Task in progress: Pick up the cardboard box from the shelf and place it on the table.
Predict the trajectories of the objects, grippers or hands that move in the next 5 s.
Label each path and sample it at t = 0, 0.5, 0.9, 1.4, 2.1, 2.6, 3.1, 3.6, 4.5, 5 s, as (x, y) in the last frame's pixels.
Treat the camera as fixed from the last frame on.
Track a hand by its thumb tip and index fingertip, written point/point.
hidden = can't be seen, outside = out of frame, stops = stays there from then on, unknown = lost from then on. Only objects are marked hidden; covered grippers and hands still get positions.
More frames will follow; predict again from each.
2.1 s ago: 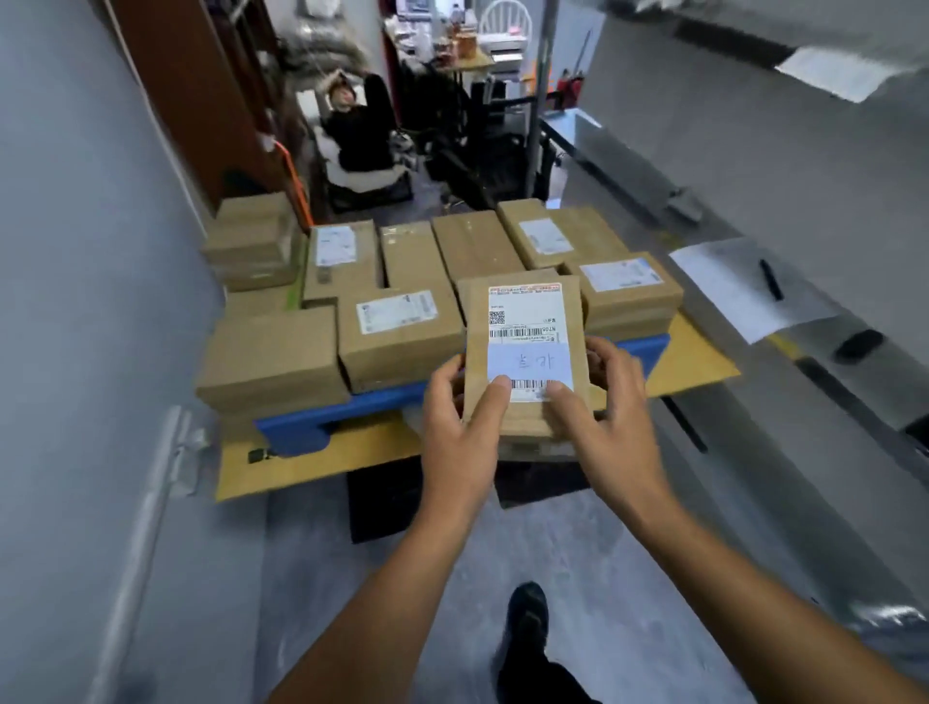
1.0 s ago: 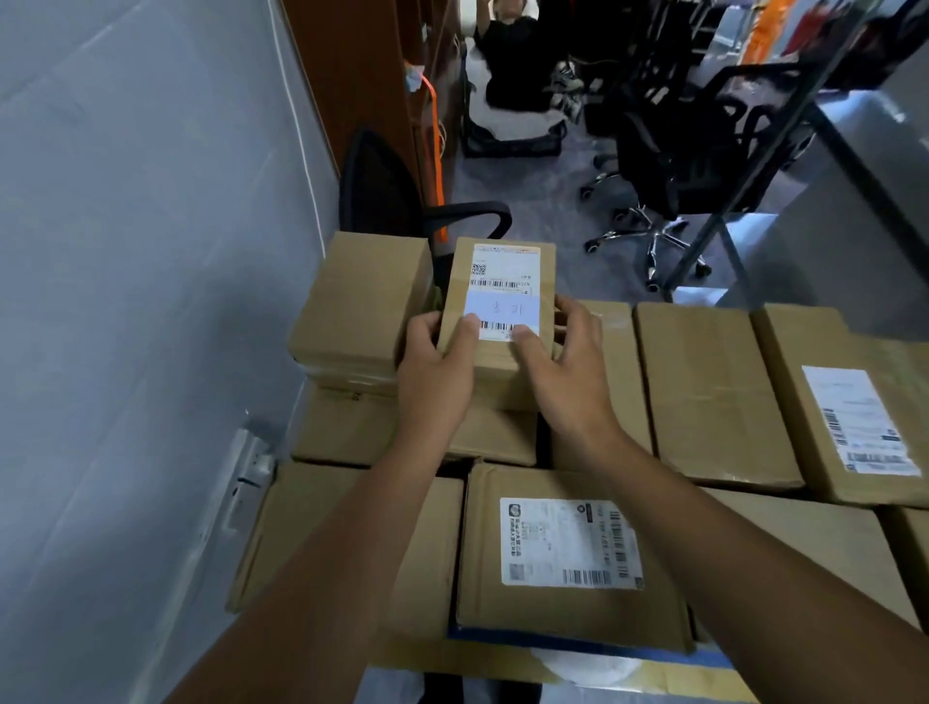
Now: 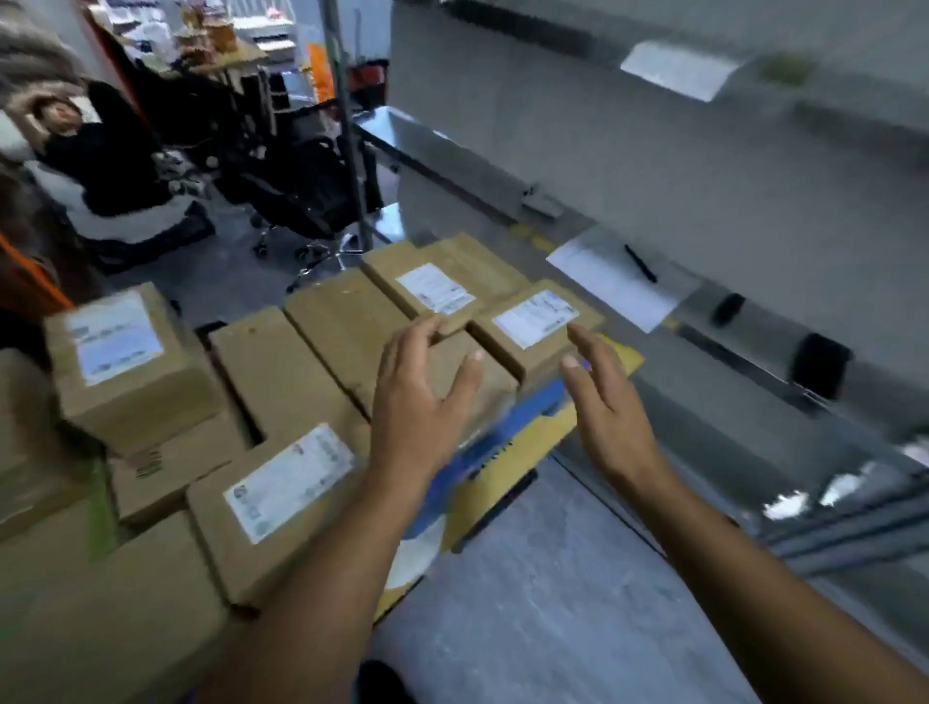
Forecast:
cardboard box with blue tape: hidden outside outside outside outside outside (918, 494) (528, 381) (273, 293) (249, 287)
left hand: (476, 351)/(449, 314) outside outside outside outside outside outside/(887, 526) (528, 423)/(476, 413) (271, 327)/(251, 321) (294, 320)/(243, 314)
right hand: (568, 355)/(566, 321) outside outside outside outside outside outside (565, 391)/(543, 342) (306, 311)/(309, 281) (286, 303)/(282, 282)

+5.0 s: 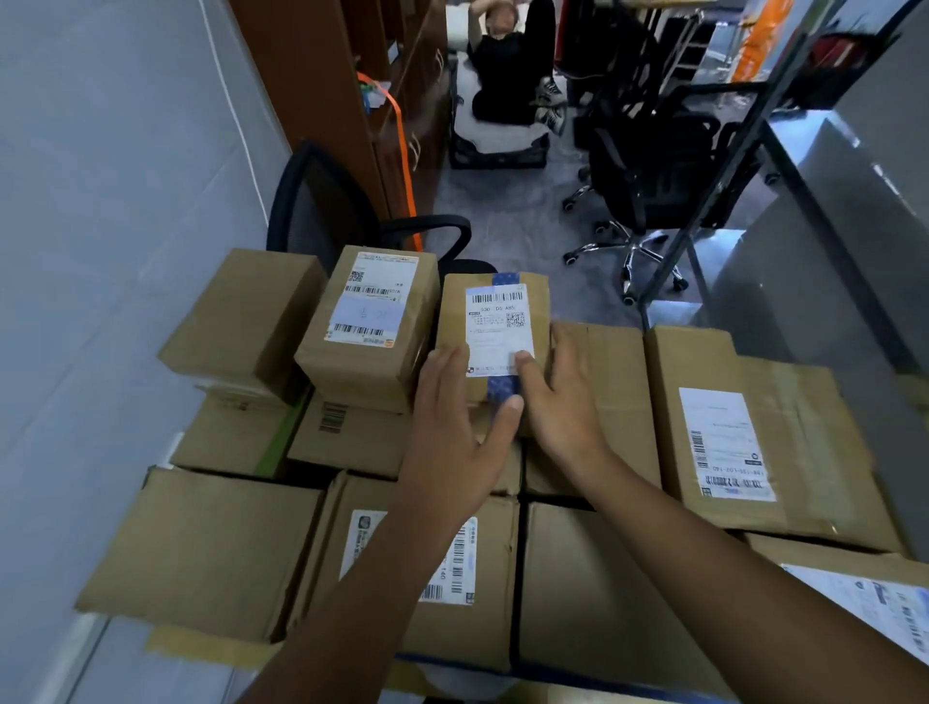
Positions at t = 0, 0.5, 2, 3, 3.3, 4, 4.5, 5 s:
cardboard box with blue tape: (493, 334) (473, 339) stops
left hand: (512, 398)/(472, 349) (509, 427)/(471, 363) unknown
right hand: (523, 354)/(537, 322) (557, 374)/(597, 341) unknown

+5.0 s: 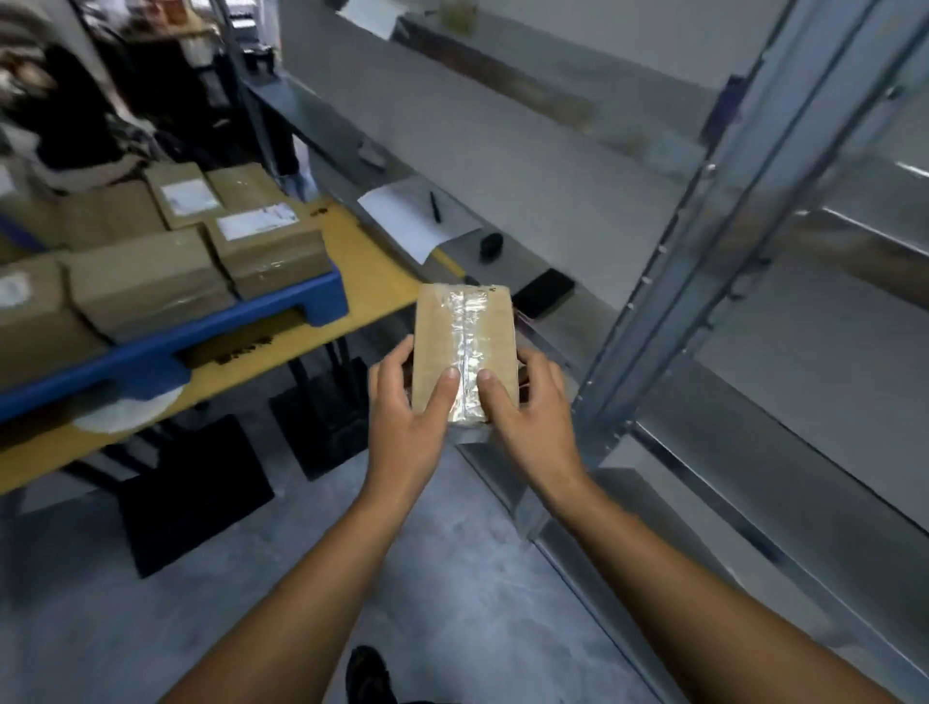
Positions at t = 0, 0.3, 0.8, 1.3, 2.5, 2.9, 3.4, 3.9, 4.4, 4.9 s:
small cardboard box with clear tape: (464, 353) (226, 269) (106, 180) (81, 178) (71, 187) stops
plain cardboard box with small black mark: outside outside outside outside outside outside outside outside outside (912, 599)
left hand: (453, 371)/(421, 333) (215, 286)/(178, 262) (93, 184)/(57, 180) (9, 163)/outside (229, 153)/(235, 143) (587, 354)/(602, 328) outside outside outside outside
right hand: (483, 371)/(499, 347) (246, 279)/(267, 260) (122, 183)/(141, 173) (93, 168)/(104, 162) (279, 176)/(315, 179) (655, 405)/(692, 403) outside outside outside outside

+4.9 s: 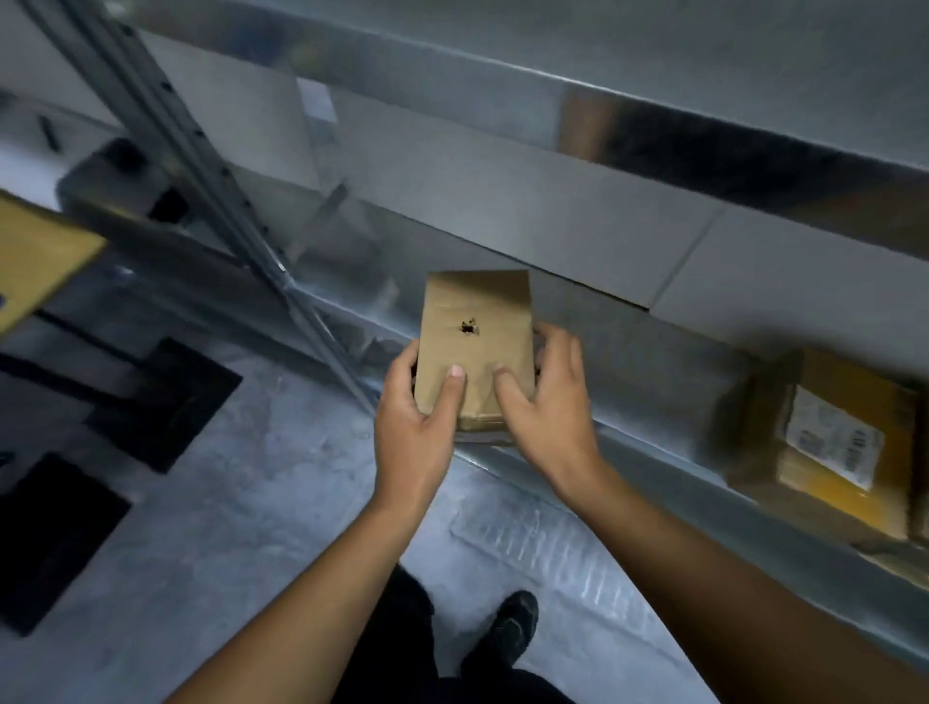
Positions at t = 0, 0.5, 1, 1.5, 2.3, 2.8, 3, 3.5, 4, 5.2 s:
plain cardboard box with small black mark: (475, 345) (53, 339) outside outside outside outside stops
left hand: (455, 368)/(434, 340) outside outside outside outside outside outside outside (102, 376)/(147, 301) (833, 499)/(834, 443)
right hand: (499, 367)/(526, 329) (9, 341)/(47, 297) outside outside outside outside outside outside (179, 418)/(244, 384) (914, 532)/(920, 516)

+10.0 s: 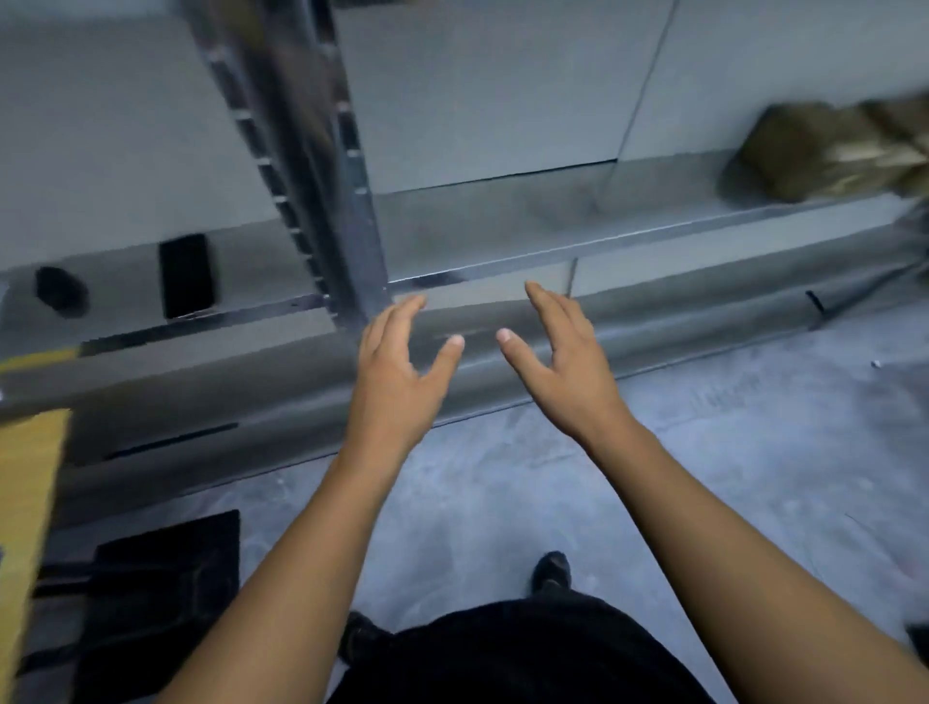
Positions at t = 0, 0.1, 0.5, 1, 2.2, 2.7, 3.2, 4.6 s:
cardboard box with scallop-patterned strip: (806, 150) (806, 150) (806, 150) (806, 150) (824, 145) (830, 322) outside hidden
left hand: (455, 339)/(426, 296) (562, 325)/(533, 280) (854, 272)/(821, 230) (885, 166)/(851, 147) (859, 155)/(842, 146) (855, 351)/(818, 374) outside unknown
right hand: (503, 332)/(528, 283) (619, 315)/(641, 272) outside outside (861, 149)/(843, 124) (824, 323)/(802, 274) outside unknown

